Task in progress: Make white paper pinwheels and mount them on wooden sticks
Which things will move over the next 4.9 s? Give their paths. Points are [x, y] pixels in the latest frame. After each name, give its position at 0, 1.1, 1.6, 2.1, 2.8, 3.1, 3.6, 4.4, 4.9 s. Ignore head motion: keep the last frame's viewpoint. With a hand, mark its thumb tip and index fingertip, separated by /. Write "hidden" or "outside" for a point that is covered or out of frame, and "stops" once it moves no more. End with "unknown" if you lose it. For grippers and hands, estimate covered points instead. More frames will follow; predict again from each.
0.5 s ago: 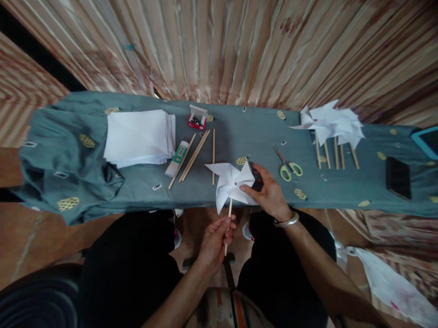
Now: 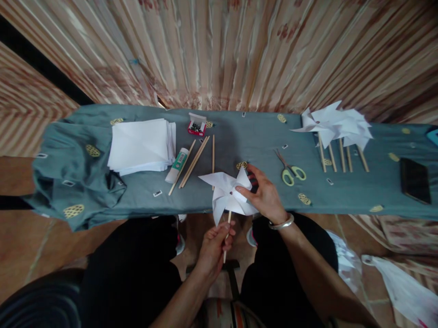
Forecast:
white paper pinwheel: [231, 192] [237, 177] [239, 173] [244, 167] [244, 172] [248, 170] [232, 237] [273, 181] [279, 182]
wooden stick: [228, 226] [205, 183] [212, 165] [218, 171] [220, 170] [220, 166] [223, 165] [254, 182] [258, 184]
left hand: [233, 224]/[234, 225] [220, 195]/[219, 190] [223, 169]/[220, 168] [234, 177]/[227, 175] [233, 183]/[227, 175] [229, 173]/[227, 174] [227, 172]/[224, 167] [253, 189]/[248, 186] [259, 193]/[255, 191]
right hand: [237, 187]/[247, 165] [251, 170]/[257, 159] [256, 165]/[258, 157] [264, 163]/[264, 157] [247, 172]/[245, 167] [248, 172]/[248, 167] [245, 225]/[233, 227] [291, 187]/[289, 170] [292, 184]/[293, 168]

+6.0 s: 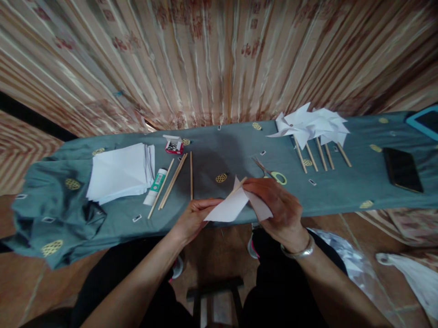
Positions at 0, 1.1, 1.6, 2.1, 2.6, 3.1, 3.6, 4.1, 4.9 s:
white paper pinwheel: [238, 201] [247, 200] [243, 193] [232, 199] [228, 197] [224, 202] [212, 229] [205, 235] [215, 225]
wooden stick: hidden [225, 204] [217, 217] [211, 235] [204, 235] [199, 229] [201, 217] [204, 215] [204, 215]
left hand: [224, 207]/[225, 205] [224, 210]/[226, 205] [222, 219]/[223, 215] [218, 229]/[220, 223] [213, 220]/[213, 213] [212, 207]/[215, 204] [203, 216]/[207, 216] stops
right hand: [255, 200]/[243, 189] [249, 193]/[244, 189] [236, 195]/[236, 191] [225, 200]/[227, 194] [222, 199]/[224, 192] [216, 204]/[217, 200] [217, 221]/[209, 218] [219, 228]/[209, 220] [217, 219]/[212, 211]

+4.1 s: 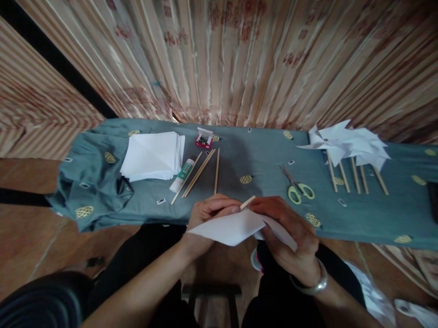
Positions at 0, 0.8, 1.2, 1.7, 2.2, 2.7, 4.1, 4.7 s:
white paper pinwheel: [243, 227] [250, 220] [246, 199] [248, 197] [254, 191] [257, 192] [243, 189] [243, 190]
wooden stick: [240, 208] [240, 208] [235, 214] [230, 221] [226, 227] [234, 225] hidden hidden
left hand: [241, 209]/[245, 208] [238, 209]/[244, 207] [236, 202]/[239, 206] [237, 197]/[240, 197] [254, 198]/[251, 199] [245, 185]/[252, 198] [242, 196]/[236, 203] [243, 198]/[233, 208]
right hand: [256, 224]/[252, 212] [252, 214]/[247, 205] [243, 199]/[241, 197] [246, 194]/[243, 189] [255, 191]/[251, 185] [258, 194]/[256, 187] [243, 190]/[240, 181] [241, 190]/[240, 181]

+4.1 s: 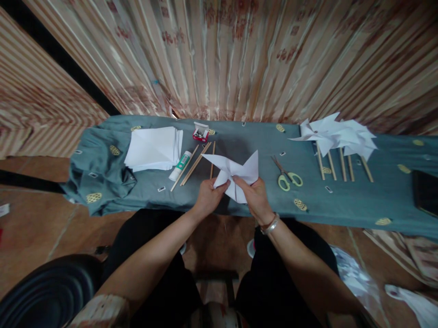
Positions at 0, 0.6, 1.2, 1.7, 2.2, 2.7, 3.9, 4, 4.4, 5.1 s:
white paper pinwheel: [233, 176] [233, 176] [240, 174] [238, 181] [226, 190] [223, 194] stops
wooden stick: hidden hidden [219, 209] [224, 216] [221, 225] [219, 227] [221, 233] [221, 234] [221, 235] [221, 230]
left hand: [232, 182]/[228, 189] [233, 183]/[224, 193] [235, 189]/[235, 199] [230, 214]/[234, 219] [224, 226]/[229, 230] [221, 230]/[229, 232] [224, 233]/[231, 233] stops
right hand: [233, 176]/[232, 169] [231, 176]/[232, 169] [240, 174]/[240, 172] [238, 182]/[238, 178] [226, 191]/[226, 187] [223, 196]/[224, 193] [225, 198]/[230, 193] stops

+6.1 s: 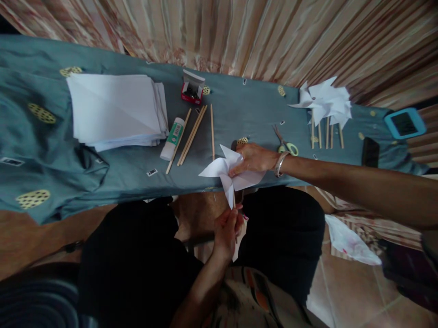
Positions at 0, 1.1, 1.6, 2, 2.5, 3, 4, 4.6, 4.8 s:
wooden stick: [234, 206] [238, 208] [246, 222] [231, 170] [236, 163] [237, 162] [218, 131] [172, 132] [159, 131]
left hand: [239, 206]/[242, 207] [245, 208]/[244, 204] [251, 235]/[250, 235] [227, 191]/[230, 187] [223, 175]/[226, 174] [224, 174]/[227, 175] [240, 158]/[232, 162] [195, 134]/[192, 134] [177, 131]/[178, 130]
right hand: [229, 175]/[235, 172] [232, 166]/[237, 163] [233, 163]/[236, 158] [235, 161]/[235, 158] [235, 163]/[238, 165] [235, 161]/[237, 164] [243, 160]/[239, 159] [222, 147]/[220, 149] [203, 131]/[198, 133]

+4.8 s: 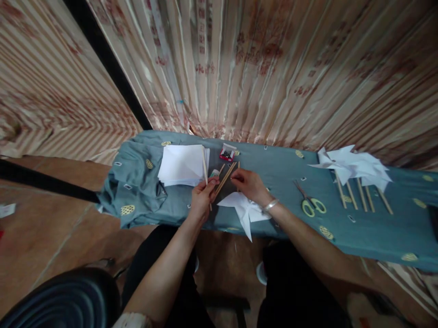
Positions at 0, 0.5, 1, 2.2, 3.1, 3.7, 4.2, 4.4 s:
right hand: [233, 180]/[230, 180] [228, 156]/[225, 157] [227, 154]/[226, 155] [226, 155]/[225, 154] [224, 153]/[227, 152] [226, 154]/[226, 153] [230, 148]/[228, 152] [233, 151]/[230, 155]

